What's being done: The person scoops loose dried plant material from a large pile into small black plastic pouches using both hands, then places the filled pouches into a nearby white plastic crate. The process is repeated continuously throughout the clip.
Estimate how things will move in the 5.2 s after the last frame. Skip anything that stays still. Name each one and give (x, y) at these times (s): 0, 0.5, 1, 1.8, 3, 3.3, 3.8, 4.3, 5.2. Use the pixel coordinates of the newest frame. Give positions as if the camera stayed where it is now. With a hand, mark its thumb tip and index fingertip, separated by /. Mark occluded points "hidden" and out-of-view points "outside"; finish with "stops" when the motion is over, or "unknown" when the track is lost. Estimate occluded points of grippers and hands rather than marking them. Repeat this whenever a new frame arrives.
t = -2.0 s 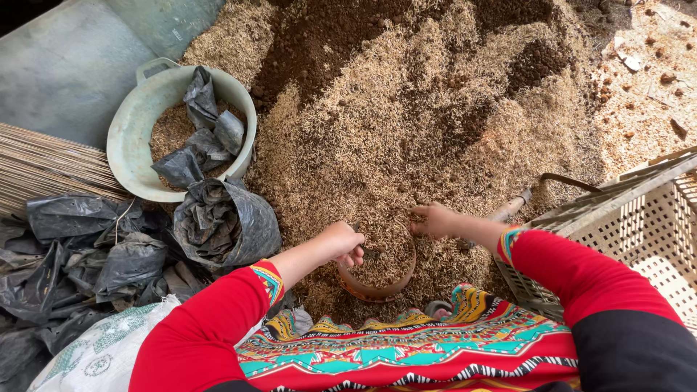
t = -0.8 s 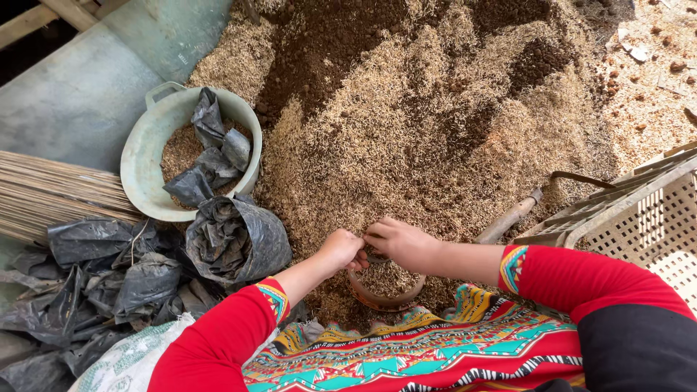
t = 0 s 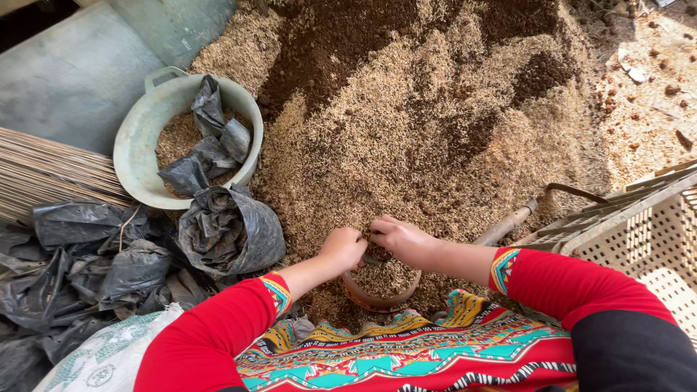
small black plastic pouch: (372, 252) (384, 255) (383, 246) (377, 244) (384, 251) (381, 248) (383, 250) (375, 244) (383, 242)
left hand: (363, 241)/(363, 252) (374, 270)/(379, 259) (374, 245)/(366, 233) (371, 230)/(369, 230) (364, 267)/(375, 259) (363, 263)/(371, 257) (368, 265)/(372, 259) (367, 236)/(363, 228) (373, 239)/(367, 231)
right hand: (390, 245)/(372, 237) (393, 264)/(386, 254) (399, 246)/(398, 222) (400, 249)/(377, 235) (415, 253)/(404, 252) (389, 243)/(380, 235) (388, 246)/(378, 239) (389, 242)/(378, 232) (399, 227)/(390, 218)

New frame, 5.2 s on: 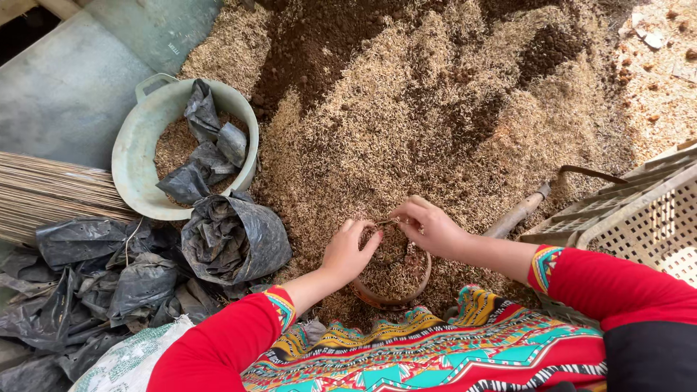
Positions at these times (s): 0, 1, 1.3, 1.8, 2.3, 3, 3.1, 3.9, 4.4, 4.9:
small black plastic pouch: (387, 240) (388, 249) (388, 247) (385, 253) (392, 251) (670, 267) outside outside (684, 316) hidden
left hand: (376, 237)/(370, 229) (378, 241)/(373, 226) (379, 237)/(376, 224) (381, 238)/(375, 228) (386, 229)/(375, 233) (433, 230)/(415, 236) (434, 233)/(428, 220) (403, 248)/(396, 242) (415, 248)/(409, 243) (410, 254)/(406, 248)
right hand: (402, 224)/(392, 215) (390, 240)/(395, 223) (390, 239)/(384, 222) (391, 242)/(389, 224) (398, 235)/(404, 241) outside/(687, 268) outside outside (675, 294)/(680, 289) (686, 293)/(684, 299)

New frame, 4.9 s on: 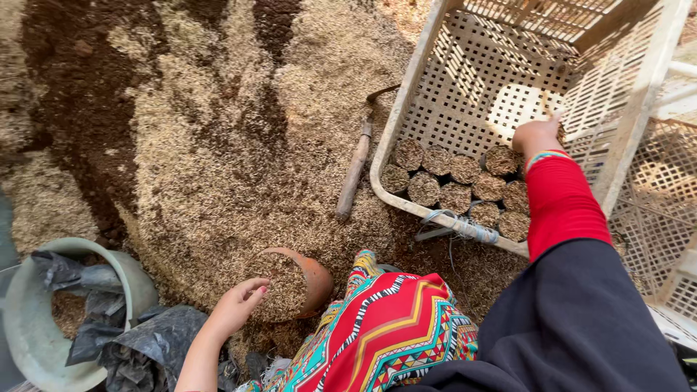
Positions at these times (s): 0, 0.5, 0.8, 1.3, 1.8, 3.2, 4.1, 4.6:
small black plastic pouch: hidden hidden hidden hidden (106, 339) (204, 311) (222, 320) (230, 317)
left hand: (265, 290)/(268, 283) (191, 341)/(189, 340) (167, 363)/(161, 368) (182, 359)/(172, 344) (109, 358)/(107, 360) (193, 311)/(188, 299) (216, 315)/(206, 306) (221, 321)/(224, 310)
right hand: (521, 141)/(526, 144) (396, 134)/(396, 133) (232, 280)/(228, 277) (233, 326)/(230, 325) (224, 308)/(230, 305) (209, 302)/(200, 299) (236, 230)/(240, 223) (226, 214)/(236, 201)

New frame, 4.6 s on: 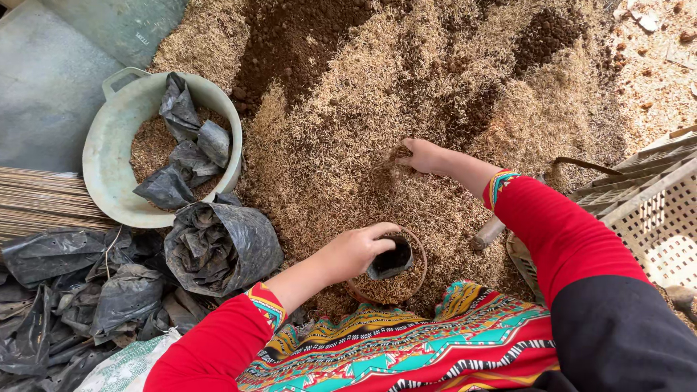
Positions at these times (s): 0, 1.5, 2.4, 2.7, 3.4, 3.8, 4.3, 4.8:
small black plastic pouch: (390, 256) (380, 234) (387, 237) (391, 237) (380, 241) (376, 243) (385, 240) (391, 246)
left hand: (377, 253)/(391, 246) (366, 235)/(375, 220) (369, 244)/(379, 225) (374, 246)/(385, 226) (372, 241)/(379, 232) (374, 244)/(381, 220) (383, 262)/(379, 256) (384, 248)/(383, 240)
right hand: (396, 162)/(404, 157) (386, 186)/(386, 185) (416, 187)/(415, 180) (403, 223)/(398, 205) (395, 241)/(379, 222) (391, 251)/(387, 244) (392, 248)/(391, 241) (416, 193)/(408, 190)

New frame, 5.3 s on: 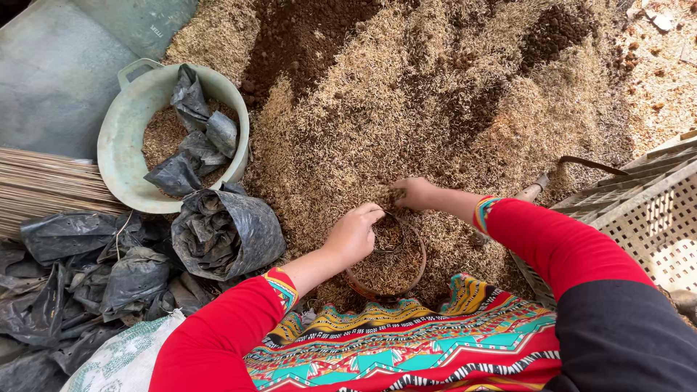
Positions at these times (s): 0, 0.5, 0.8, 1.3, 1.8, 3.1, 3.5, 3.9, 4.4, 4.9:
small black plastic pouch: (384, 232) (378, 231) (379, 231) (379, 233) (382, 231) (375, 239) (377, 243) (380, 242) (381, 236) (378, 245)
left hand: (367, 228)/(383, 216) (364, 229)/(376, 213) (362, 230)/(379, 209) (364, 231)/(378, 209) (365, 231)/(378, 208) (367, 236)/(370, 248) (369, 242)/(371, 255) (374, 241)/(378, 260) (374, 243)/(377, 258) (369, 240)/(375, 253)
right hand: (392, 205)/(390, 190) (382, 226)/(366, 213) (390, 218)/(382, 210) (373, 216)/(381, 209) (396, 237)/(380, 232) (386, 229)/(372, 217) (398, 246)/(386, 240) (388, 226)/(376, 225) (415, 214)/(405, 206) (388, 239)/(371, 228)

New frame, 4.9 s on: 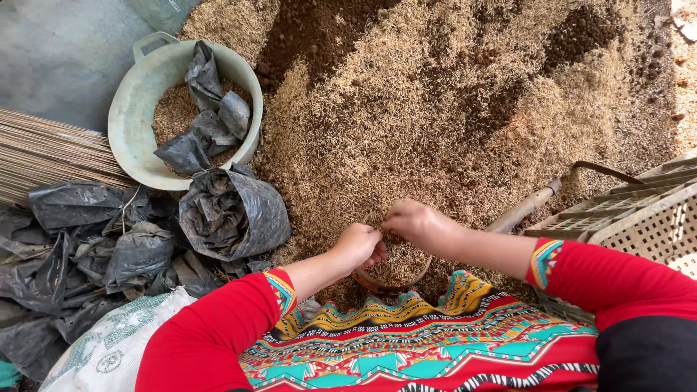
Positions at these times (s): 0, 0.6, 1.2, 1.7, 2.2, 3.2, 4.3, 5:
left hand: (378, 236)/(384, 249) (383, 239)/(386, 253) (382, 242)/(383, 255) (382, 236)/(380, 249) (385, 223)/(378, 234) (370, 248)/(383, 238) (381, 255)/(386, 249) (385, 217)/(385, 212)
right hand: (400, 237)/(384, 225) (405, 242)/(385, 230) (409, 248)/(393, 241) (410, 249)/(396, 242) (408, 241)/(393, 228) (405, 227)/(391, 216) (420, 249)/(395, 240) (395, 223)/(394, 210)

